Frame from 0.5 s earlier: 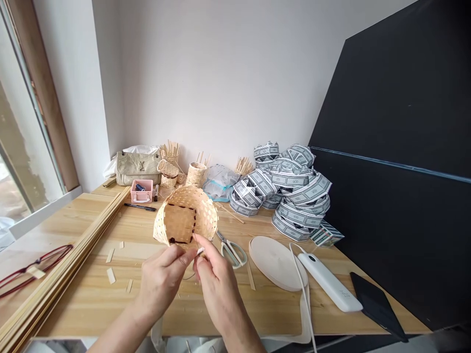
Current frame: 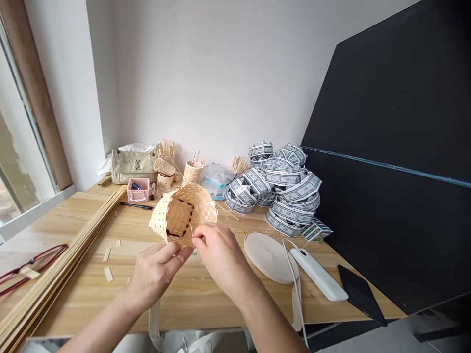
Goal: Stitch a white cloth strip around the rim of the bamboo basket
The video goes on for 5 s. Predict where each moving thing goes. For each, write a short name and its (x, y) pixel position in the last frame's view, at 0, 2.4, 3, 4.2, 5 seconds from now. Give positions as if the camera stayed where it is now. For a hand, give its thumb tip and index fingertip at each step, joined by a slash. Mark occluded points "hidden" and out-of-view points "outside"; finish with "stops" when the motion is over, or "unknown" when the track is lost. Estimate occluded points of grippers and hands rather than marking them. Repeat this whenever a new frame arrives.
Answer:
woven bamboo basket with dark-stitched base: (184, 214) (194, 240) (189, 235) (207, 278) (196, 259)
white cloth strip: (155, 319) (152, 318) (150, 321) (161, 320) (163, 308)
needle with dark thread: (192, 231) hidden (189, 282) hidden (180, 261)
left hand: (179, 254)/(191, 249) (177, 270)/(185, 274) (165, 282)/(171, 289) (197, 281)/(197, 295) (190, 259)/(190, 270)

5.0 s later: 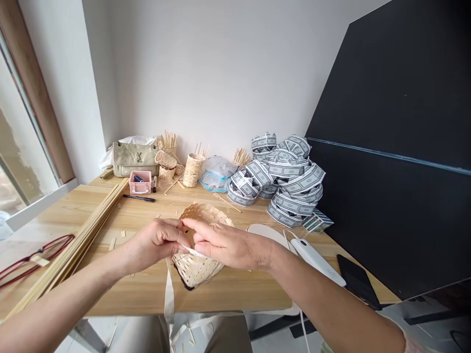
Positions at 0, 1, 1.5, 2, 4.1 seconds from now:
woven bamboo basket with dark-stitched base: (200, 247) (174, 197) (146, 185) (150, 186) (178, 209)
white cloth strip: (169, 292) (150, 276) (134, 276) (133, 276) (138, 283)
needle with dark thread: (184, 249) (246, 291) (268, 262) (284, 242) hidden
left hand: (194, 247)/(194, 257) (160, 227)/(172, 220) (137, 219)/(155, 210) (148, 211)/(156, 205) (156, 214)/(155, 214)
right hand: (194, 246)/(179, 235) (261, 304)/(247, 295) unknown

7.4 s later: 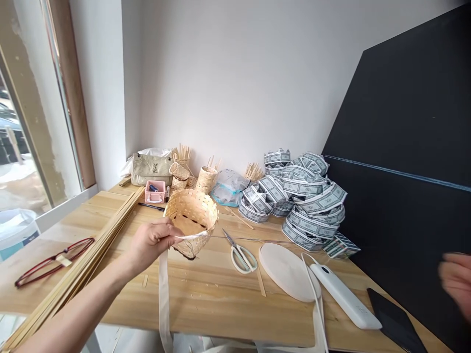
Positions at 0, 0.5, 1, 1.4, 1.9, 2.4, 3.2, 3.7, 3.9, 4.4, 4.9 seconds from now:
woven bamboo basket with dark-stitched base: (191, 222) (186, 226) (212, 258) (210, 263) (217, 267) (222, 269) (211, 288) (209, 293) (208, 292) (211, 284) (214, 262)
white cloth strip: (163, 292) (155, 293) (174, 315) (179, 321) (193, 302) (186, 306) (179, 306) (175, 307) (175, 309) (177, 311) (180, 315)
left hand: (180, 234)/(185, 241) (178, 235)/(178, 242) (204, 264)/(206, 262) (207, 274)/(206, 273) (195, 274)/(194, 271) (207, 272)/(196, 269) (206, 259)/(202, 265) (210, 262)/(206, 269) (208, 263)/(208, 273) (201, 260)/(203, 273) (207, 273)/(194, 281)

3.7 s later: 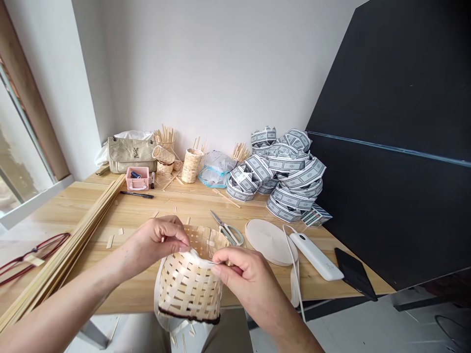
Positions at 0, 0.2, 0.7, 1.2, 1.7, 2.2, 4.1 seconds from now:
woven bamboo basket with dark-stitched base: (193, 275) (192, 274) (195, 265) (199, 243) (199, 242) (196, 241) (196, 218)
white cloth strip: (158, 294) (157, 296) (159, 297) (165, 298) (165, 299) (166, 302) (163, 305)
left hand: (193, 245)/(189, 252) (191, 246)/(191, 256) (184, 243)/(186, 257) (192, 255)/(179, 265) (187, 267)/(194, 273) (187, 268)/(195, 273) (182, 264)/(191, 257)
right hand: (217, 265)/(215, 275) (217, 264)/(215, 274) (216, 260)/(214, 272) (209, 264)/(202, 275) (207, 271)/(199, 282) (202, 271)/(192, 278) unknown

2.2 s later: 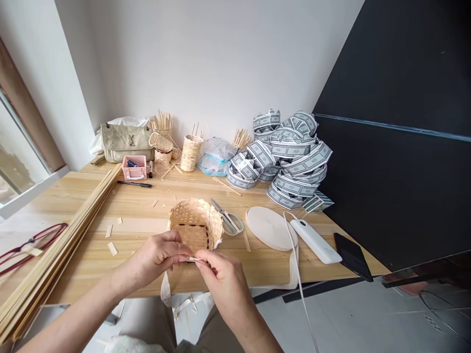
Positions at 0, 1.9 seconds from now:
woven bamboo basket with dark-stitched base: (195, 228) (194, 205)
left hand: (187, 255)/(195, 260) (180, 253)/(189, 245)

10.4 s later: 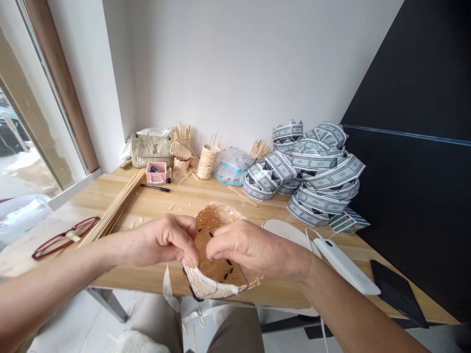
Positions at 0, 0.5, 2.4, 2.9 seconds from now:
woven bamboo basket with dark-stitched base: (218, 253) (211, 236) (180, 184) (193, 192)
white cloth strip: (168, 287) (167, 285) (152, 263) (160, 263)
needle with dark thread: (215, 275) (199, 251) (180, 246) (182, 229)
left hand: (199, 260)/(199, 273) (200, 246)/(195, 259) (176, 200)/(183, 195) (188, 209)/(195, 206)
right hand: (211, 252)/(209, 270) (204, 247)/(212, 259) (236, 234)/(231, 236) (173, 248)/(166, 258)

